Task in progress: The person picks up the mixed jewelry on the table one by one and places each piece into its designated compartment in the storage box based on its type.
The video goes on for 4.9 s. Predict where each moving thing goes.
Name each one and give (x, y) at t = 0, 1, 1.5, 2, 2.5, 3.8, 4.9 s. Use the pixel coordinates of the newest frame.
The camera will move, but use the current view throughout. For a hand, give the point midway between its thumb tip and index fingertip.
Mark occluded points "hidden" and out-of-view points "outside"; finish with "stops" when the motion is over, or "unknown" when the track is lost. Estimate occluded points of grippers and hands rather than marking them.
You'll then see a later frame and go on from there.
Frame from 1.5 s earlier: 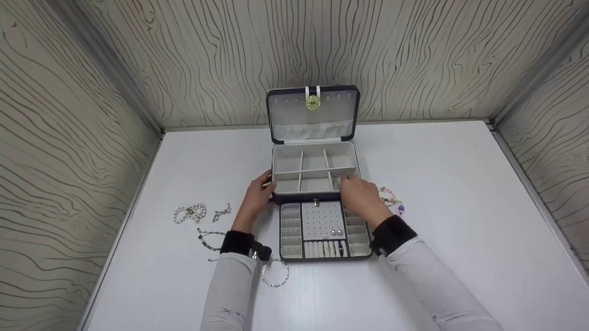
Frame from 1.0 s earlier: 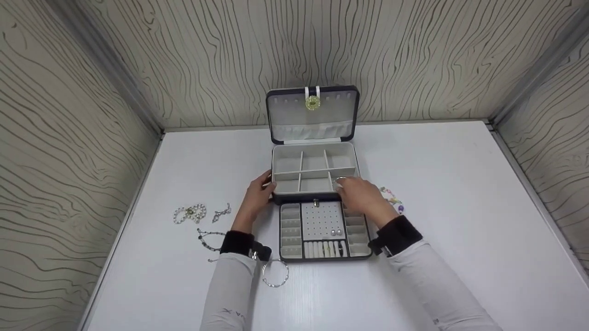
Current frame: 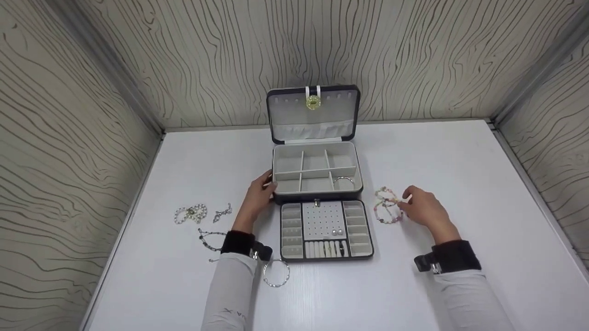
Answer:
colorful bead bracelet: (387, 206) (389, 206) (389, 206) (389, 204) (393, 195) (351, 132) (343, 152)
right hand: (407, 208) (411, 218) (412, 217) (408, 205) (406, 186) (367, 119) (358, 148)

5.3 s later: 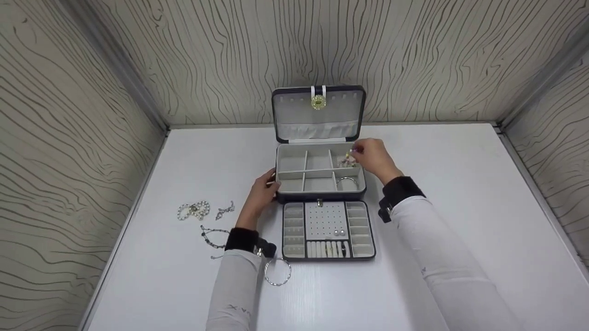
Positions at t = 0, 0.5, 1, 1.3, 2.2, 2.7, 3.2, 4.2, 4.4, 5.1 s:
silver bangle: (278, 271) (278, 271) (278, 271) (278, 271) (278, 271) (278, 271) (278, 271) (262, 253) (260, 248) (264, 234)
left hand: (286, 182) (286, 182) (286, 182) (286, 182) (281, 188) (265, 214) (273, 263) (266, 250) (265, 246) (267, 234)
right hand: (359, 159) (356, 167) (361, 166) (369, 170) (370, 178) stops

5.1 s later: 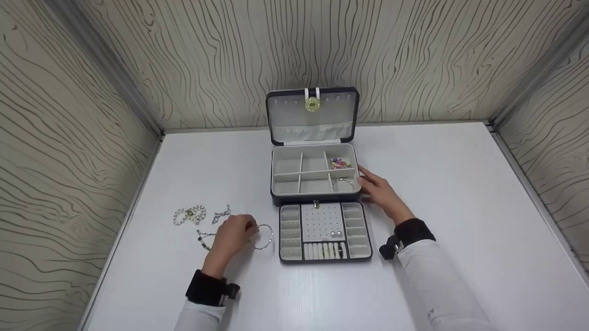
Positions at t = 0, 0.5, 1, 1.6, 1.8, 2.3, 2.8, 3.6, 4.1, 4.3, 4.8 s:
silver bangle: (260, 237) (269, 209) (293, 183) (315, 178) (317, 182) (315, 186) stops
left hand: (264, 236) (269, 214) (291, 189) (311, 185) (314, 187) (312, 193) (313, 195) (314, 197) (306, 187) (282, 186) (230, 229)

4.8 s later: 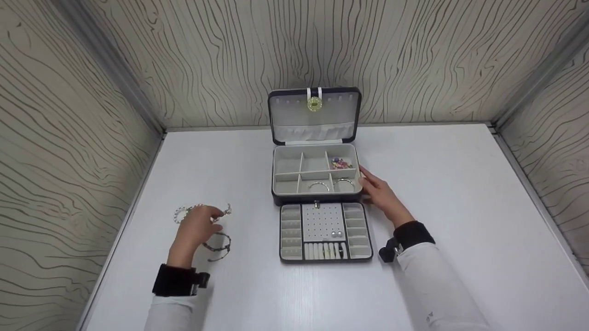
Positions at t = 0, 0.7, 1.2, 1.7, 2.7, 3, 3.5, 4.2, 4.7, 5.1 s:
white pearl bracelet: (185, 211) (190, 210) (185, 209) (197, 212) (259, 175) (276, 163) (296, 150) (307, 144) (317, 157) (318, 163)
left hand: (231, 228) (213, 224) (199, 222) (206, 224) (265, 170) (284, 158) (300, 147) (316, 141) (321, 153) (321, 165)

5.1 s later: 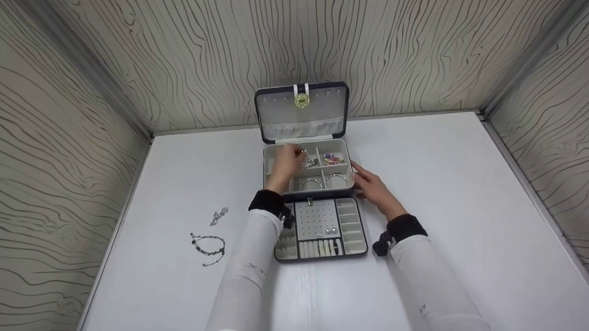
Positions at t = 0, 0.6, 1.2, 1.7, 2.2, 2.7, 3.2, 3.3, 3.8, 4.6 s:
dark beaded cord bracelet: (209, 246) (209, 246) (209, 246) (209, 246) (209, 246) (209, 246) (209, 246) (209, 246) (209, 250) (226, 230)
left hand: (312, 162) (311, 172) (308, 174) (307, 172) (283, 180) (233, 202) (211, 234) (209, 238) (218, 250) (240, 239)

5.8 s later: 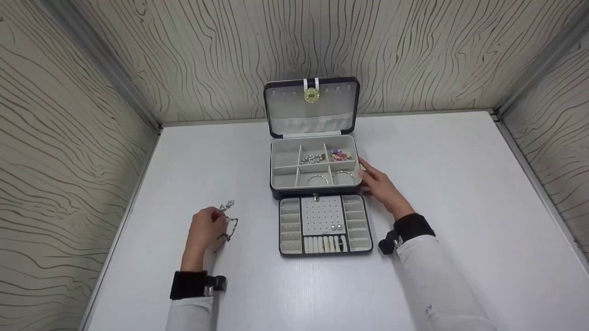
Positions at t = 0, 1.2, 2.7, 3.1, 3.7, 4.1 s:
dark beaded cord bracelet: (228, 229) (225, 227) (219, 204) (233, 203) (245, 180) (263, 162)
left hand: (233, 226) (233, 215) (226, 192) (238, 185) (258, 155) (268, 133)

